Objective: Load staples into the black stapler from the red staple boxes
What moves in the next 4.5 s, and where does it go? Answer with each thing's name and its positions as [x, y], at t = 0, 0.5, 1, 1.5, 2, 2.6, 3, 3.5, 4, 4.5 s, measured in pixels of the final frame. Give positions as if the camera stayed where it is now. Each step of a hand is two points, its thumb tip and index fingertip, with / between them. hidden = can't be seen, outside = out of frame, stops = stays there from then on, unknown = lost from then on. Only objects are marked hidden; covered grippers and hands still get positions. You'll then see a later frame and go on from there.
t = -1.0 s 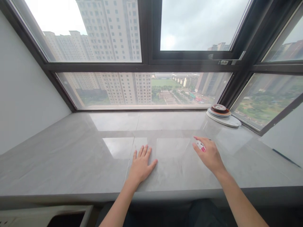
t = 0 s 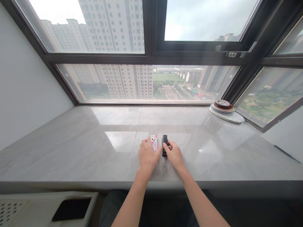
black stapler: [165, 144] [175, 149] [175, 148] [174, 149] [165, 149] [171, 148] stops
red staple box: [172, 151] [153, 150] [153, 150] [154, 150] [162, 163] [162, 162] [162, 162] [164, 161] [159, 161] [158, 162]
red staple box: [165, 143] [140, 137] [138, 139] stops
red staple box: [154, 146] [143, 147] [132, 149] stops
left hand: [158, 145]/[150, 137] [142, 139]/[137, 133] [135, 150]/[132, 145] [158, 152]/[153, 145] [165, 168]/[164, 154] [159, 167]/[159, 155] [158, 167]/[159, 160] [159, 168]/[159, 155] [158, 167]/[158, 154] [155, 166]/[156, 159]
right hand: [165, 143]/[165, 140] [176, 149]/[176, 145] [175, 149]/[175, 145] [174, 152]/[177, 144] [167, 152]/[163, 147] [188, 140]/[184, 140] [171, 159]/[173, 166] [172, 153]/[172, 153] [157, 149]/[157, 149] [163, 163]/[162, 164]

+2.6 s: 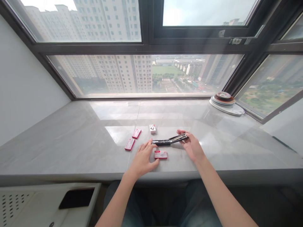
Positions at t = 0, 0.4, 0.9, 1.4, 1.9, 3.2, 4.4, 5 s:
black stapler: [169, 141] [170, 140] [170, 140] [170, 140] [170, 140] [158, 139] [167, 146] [165, 143]
left hand: [158, 159]/[158, 148] [157, 159]/[157, 153] [158, 160]/[157, 148] [157, 159]/[157, 147] [154, 158]/[155, 152] [161, 152]/[160, 147] [145, 139]/[143, 130] [154, 138]/[155, 131]
right hand: [187, 133]/[183, 132] [170, 151]/[172, 158] [171, 145]/[171, 146] [156, 142]/[156, 142] [162, 155]/[161, 156] [158, 142]/[160, 139] [165, 143]/[166, 144] [164, 139]/[164, 138]

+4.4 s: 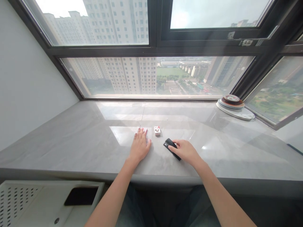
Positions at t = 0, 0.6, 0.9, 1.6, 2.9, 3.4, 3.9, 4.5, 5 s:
black stapler: [172, 149] [170, 146] [152, 145] [133, 140] stops
red staple box: [143, 131] hidden hidden hidden hidden [124, 135] stops
small white patterned box: [157, 131] [157, 133] [146, 138] [128, 135] stops
left hand: [150, 140]/[148, 131] [159, 140]/[160, 133] [147, 147]/[150, 139] [129, 140]/[132, 134] [124, 138]/[127, 132] [165, 152]/[164, 142] [163, 152]/[162, 141] unknown
right hand: [170, 146]/[171, 147] [169, 141]/[168, 141] [153, 144]/[151, 141] [133, 140]/[133, 137] unknown

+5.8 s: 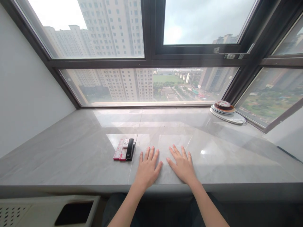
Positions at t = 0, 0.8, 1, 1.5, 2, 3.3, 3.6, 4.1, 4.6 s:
black stapler: [130, 149] [130, 149] [130, 149] [142, 141] [160, 147] [170, 147] stops
red staple box: [123, 154] [123, 154] [123, 154] [123, 154] [123, 154] [123, 154] [137, 156] [161, 160] [171, 161]
left hand: [161, 163]/[160, 151] [160, 163]/[161, 151] [159, 164]/[161, 152] [158, 165]/[163, 158] [161, 162]/[161, 151] [160, 161]/[158, 150] [140, 158]/[135, 150] [161, 165]/[162, 153] [163, 164]/[164, 153]
right hand: [169, 159]/[170, 148] [165, 157]/[165, 153] [141, 154]/[142, 149] [145, 143]/[141, 138] [164, 149]/[160, 142] [185, 153]/[187, 148] [184, 155]/[184, 154] [168, 159]/[169, 165] [178, 158]/[180, 159]

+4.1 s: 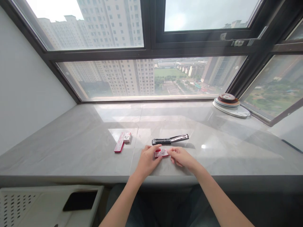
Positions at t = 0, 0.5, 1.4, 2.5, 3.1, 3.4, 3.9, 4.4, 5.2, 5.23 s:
black stapler: [170, 140] [170, 140] [170, 140] [172, 145] [173, 145] [173, 145] [160, 145] [177, 141] [168, 146] [168, 146]
red staple box: [161, 153] [171, 153] [172, 153] [168, 155] [168, 155] [168, 155] [168, 155] [166, 154] [160, 152] [160, 152]
left hand: [161, 157]/[162, 146] [163, 157]/[164, 146] [160, 151]/[161, 146] [161, 151]/[159, 147] [161, 151]/[159, 147] [160, 151]/[159, 146] [160, 151]/[159, 146] [162, 160]/[177, 155] [162, 158]/[162, 142] [160, 155]/[159, 142]
right hand: [168, 151]/[169, 158] [178, 150]/[180, 152] [178, 157]/[176, 151] [163, 146]/[162, 147] [173, 149]/[174, 152] [182, 141]/[181, 139] [164, 148]/[163, 146] [174, 140]/[176, 141] [167, 146]/[168, 147] [168, 146]/[168, 146]

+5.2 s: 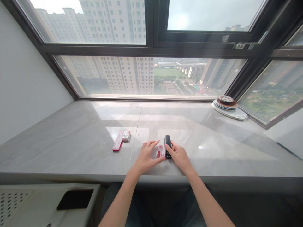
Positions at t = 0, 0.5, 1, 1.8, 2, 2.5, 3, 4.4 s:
red staple box: [161, 151] [163, 157] stops
red staple box: [120, 136] [120, 136] [120, 136] [120, 137] [120, 137] [125, 149] [160, 151] [162, 153]
red staple box: [117, 145] [124, 152] [160, 150] [163, 154] stops
small white patterned box: [126, 136] [126, 136] [126, 136] [126, 136] [126, 136] [126, 136] [126, 136] [162, 142]
left hand: [160, 154]/[159, 141] [126, 156]/[125, 145] [162, 158]/[162, 147] [127, 132]/[131, 129] [119, 136]/[121, 133] [130, 152]/[117, 143] [159, 160]/[162, 146] [159, 139]/[161, 140]
right hand: [167, 146]/[168, 145] [168, 146]/[169, 142] [168, 146]/[168, 147] [168, 148]/[168, 148] [168, 147]/[168, 146] [167, 147]/[168, 145] [168, 148]/[168, 146] [165, 161]/[165, 151]

